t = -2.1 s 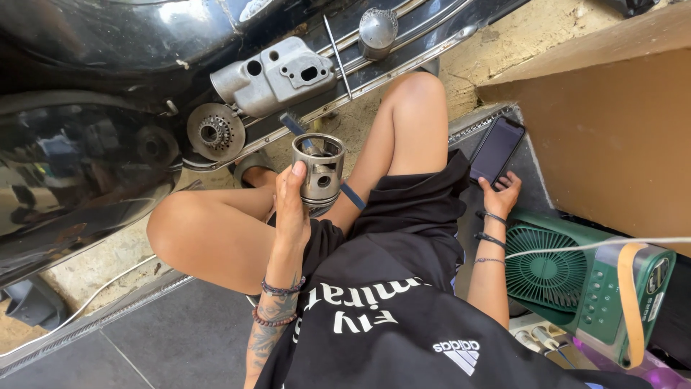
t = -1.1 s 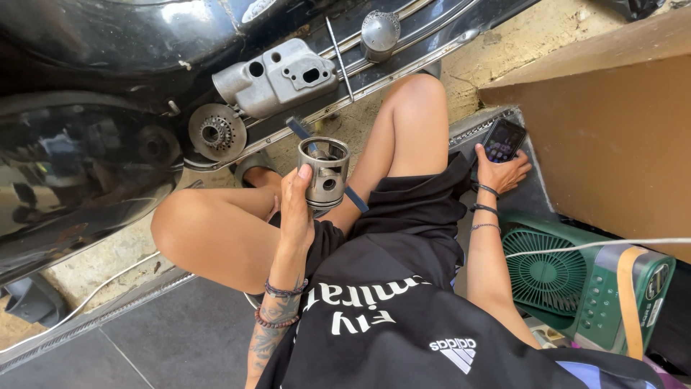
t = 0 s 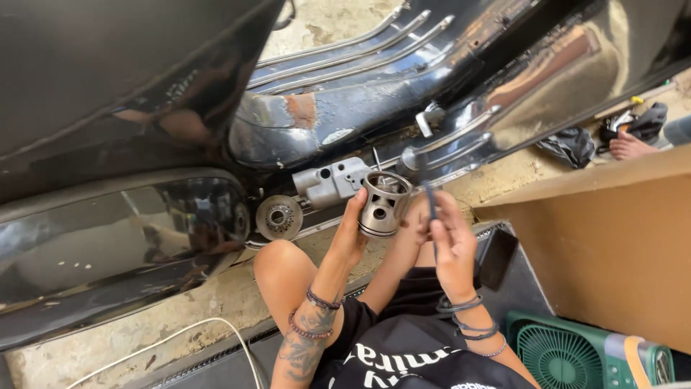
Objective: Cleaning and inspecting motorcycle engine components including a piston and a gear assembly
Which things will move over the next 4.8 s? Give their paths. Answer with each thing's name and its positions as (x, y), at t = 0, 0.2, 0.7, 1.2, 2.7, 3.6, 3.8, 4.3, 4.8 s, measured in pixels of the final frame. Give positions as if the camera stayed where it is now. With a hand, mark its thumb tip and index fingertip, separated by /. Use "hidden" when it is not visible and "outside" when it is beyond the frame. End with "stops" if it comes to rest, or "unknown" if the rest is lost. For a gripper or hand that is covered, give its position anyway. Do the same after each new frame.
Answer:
silver metal piston: (382, 205) (353, 197) (359, 201) (376, 230) (411, 343) (355, 316) (386, 308) (391, 319) (350, 319)
small blue-handled brush: (430, 197) (399, 223) (412, 215) (450, 233) (467, 351) (427, 317) (436, 302) (444, 292) (395, 311)
left hand: (363, 191)/(373, 197) (340, 181)/(349, 187) (354, 188)/(358, 185) (372, 234)/(363, 215) (415, 375)/(378, 312) (343, 307)/(356, 267) (391, 308)/(380, 258) (391, 315)/(398, 270) (347, 312)/(360, 272)
right hand: (437, 221)/(435, 198) (410, 226)/(400, 219) (426, 222)/(422, 224) (451, 232)/(444, 230) (473, 369)/(466, 359) (423, 348)/(421, 310) (420, 336)/(428, 296) (426, 332)/(437, 289) (375, 354)/(388, 303)

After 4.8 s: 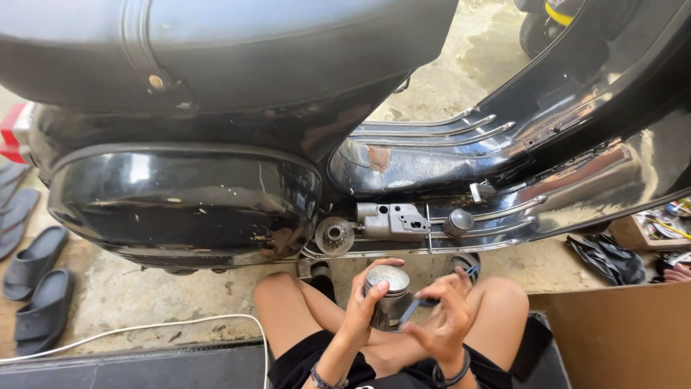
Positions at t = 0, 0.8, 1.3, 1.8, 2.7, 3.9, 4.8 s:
silver metal piston: (389, 296) (457, 295) (430, 293) (408, 298) (404, 285) (407, 295) (414, 300)
small blue-handled brush: (426, 299) (499, 286) (467, 298) (451, 303) (439, 293) (456, 247) (473, 268)
left hand: (390, 284)/(404, 267) (459, 274)/(467, 266) (427, 274)/(440, 264) (406, 280)/(421, 270) (409, 275)/(412, 257) (426, 300)/(410, 263) (432, 299)/(415, 274)
right hand: (403, 324)/(420, 297) (476, 307)/(488, 288) (437, 324)/(456, 299) (425, 328)/(443, 303) (422, 320)/(432, 293) (444, 252)/(449, 249) (443, 294)/(450, 287)

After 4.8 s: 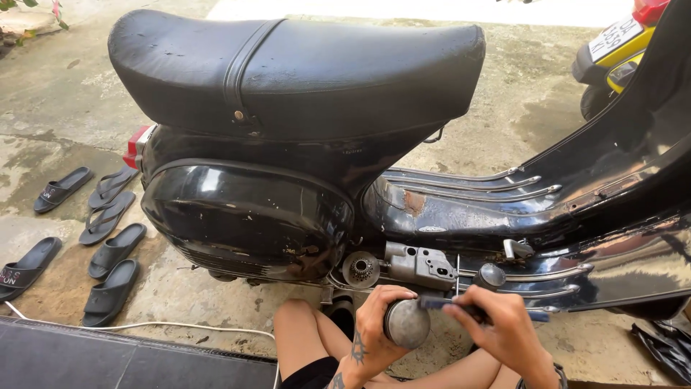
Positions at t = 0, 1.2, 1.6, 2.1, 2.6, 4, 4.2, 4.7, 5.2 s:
silver metal piston: (407, 323) (408, 321) (393, 322) (362, 342) (358, 338) (398, 297) (390, 289) (397, 300) (402, 310)
small blue-handled brush: (475, 309) (496, 306) (498, 324) (514, 273) (501, 283) stops
long thin metal rod tool: (458, 274) (458, 274) (458, 274) (458, 274) (458, 274) (470, 342) (445, 356) (447, 349) (438, 342)
left hand: (425, 326)/(410, 298) (426, 323)/(411, 296) (417, 336)/(400, 297) (368, 336)/(364, 315) (359, 325)/(359, 314) (397, 289)/(406, 273) (368, 268)/(408, 273) (388, 290)/(406, 273) (408, 311)/(416, 293)
right hand: (440, 328)/(449, 323) (458, 309)/(473, 306) (484, 320)/(483, 320) (511, 286)/(514, 281) (464, 291)/(472, 296) (478, 378)/(474, 374) (460, 381)/(455, 378) (455, 376)/(454, 363) (445, 366)/(438, 354)

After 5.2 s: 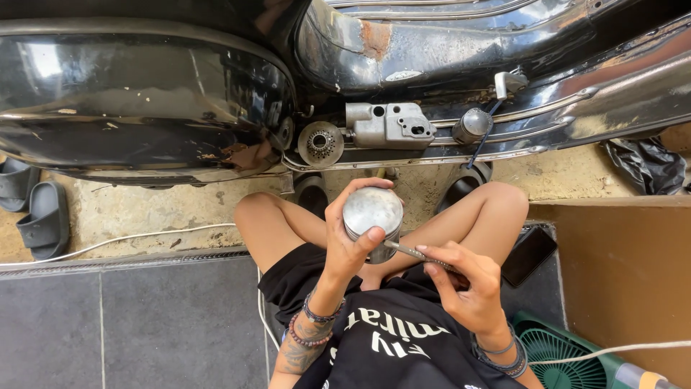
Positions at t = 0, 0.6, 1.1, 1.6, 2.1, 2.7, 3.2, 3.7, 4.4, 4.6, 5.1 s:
silver metal piston: (373, 221) (368, 230) (373, 254) (365, 250) (369, 261) (385, 279) (379, 272) (374, 256) (378, 242) (377, 238) (385, 240)
long thin metal rod tool: (423, 257) (501, 262) (512, 301) (478, 319) (507, 328) (534, 296) (501, 294) (494, 301) (487, 313) (477, 325) (528, 278)
left hand: (381, 230)/(389, 188) (356, 222)/(389, 194) (374, 272)/(394, 206) (375, 254)/(382, 203) (359, 273)/(386, 210) (368, 276)/(412, 225) (362, 269)/(383, 219) (357, 269)/(366, 206) (412, 270)/(347, 189) (409, 263)/(341, 189) (417, 265)/(391, 197)
right hand: (429, 259)/(421, 249) (491, 277)/(475, 242) (516, 286)/(457, 277) (423, 280)/(417, 254) (449, 285)/(442, 268) (468, 281)/(466, 272) (451, 276)/(451, 266) (436, 270)/(437, 267) (432, 270)/(435, 264) (422, 273)/(428, 267) (472, 275)/(465, 263)

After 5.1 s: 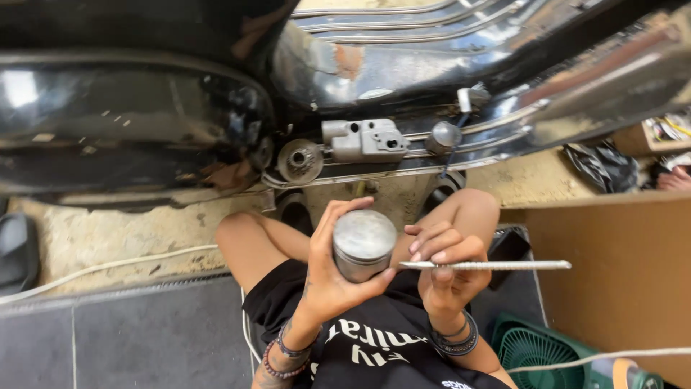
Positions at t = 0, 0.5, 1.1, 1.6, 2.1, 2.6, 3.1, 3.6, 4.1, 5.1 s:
silver metal piston: (363, 245) (383, 241) (400, 199) (410, 224) (400, 246) (397, 228) (423, 198) (459, 178) (474, 173) (488, 175)
long thin metal rod tool: (484, 265) (484, 259) (500, 219) (521, 228) (513, 280) (502, 246) (508, 231) (536, 212) (550, 209) (554, 219)
left hand: (393, 267)/(366, 204) (390, 257)/(395, 203) (410, 213)/(403, 170) (388, 220)/(419, 192) (392, 250)/(411, 213) (397, 233)/(399, 199) (410, 191)/(421, 183) (451, 164)/(452, 165) (477, 160)/(461, 159) (511, 189)/(477, 167)
right hand: (442, 272)/(437, 262) (448, 237)/(439, 232) (479, 209)/(454, 203) (504, 233)/(472, 234) (476, 277)/(451, 265) (469, 250)/(444, 246) (476, 222)/(453, 222) (510, 200)/(488, 205) (519, 193)/(496, 199) (536, 210)/(508, 210)

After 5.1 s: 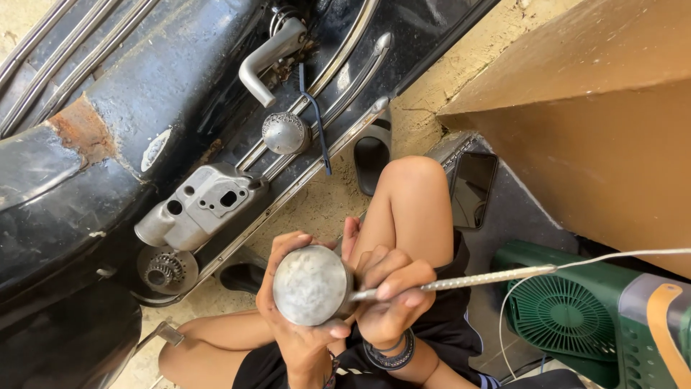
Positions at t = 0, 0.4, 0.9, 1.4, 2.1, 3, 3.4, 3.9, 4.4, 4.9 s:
silver metal piston: (314, 286) (307, 290) (271, 352) outside outside (276, 321) (266, 270) (237, 313) (254, 372) (284, 333)
long thin metal rod tool: (453, 283) (445, 290) (422, 341) outside outside (445, 319) (373, 282) (311, 376) outside (377, 314)
left hand: (341, 337)/(311, 241) (303, 342)/(299, 247) outside/(272, 300) outside outside outside/(271, 262) (271, 279)/(258, 239) (203, 353)/(233, 274) outside/(242, 314) (273, 362)/(272, 283)
right hand: (415, 298)/(384, 293) (396, 304)/(372, 302) (370, 362)/(347, 346) outside outside (401, 337)/(364, 319) (315, 304)/(289, 304) outside/(230, 376) outside (342, 348)/(323, 338)

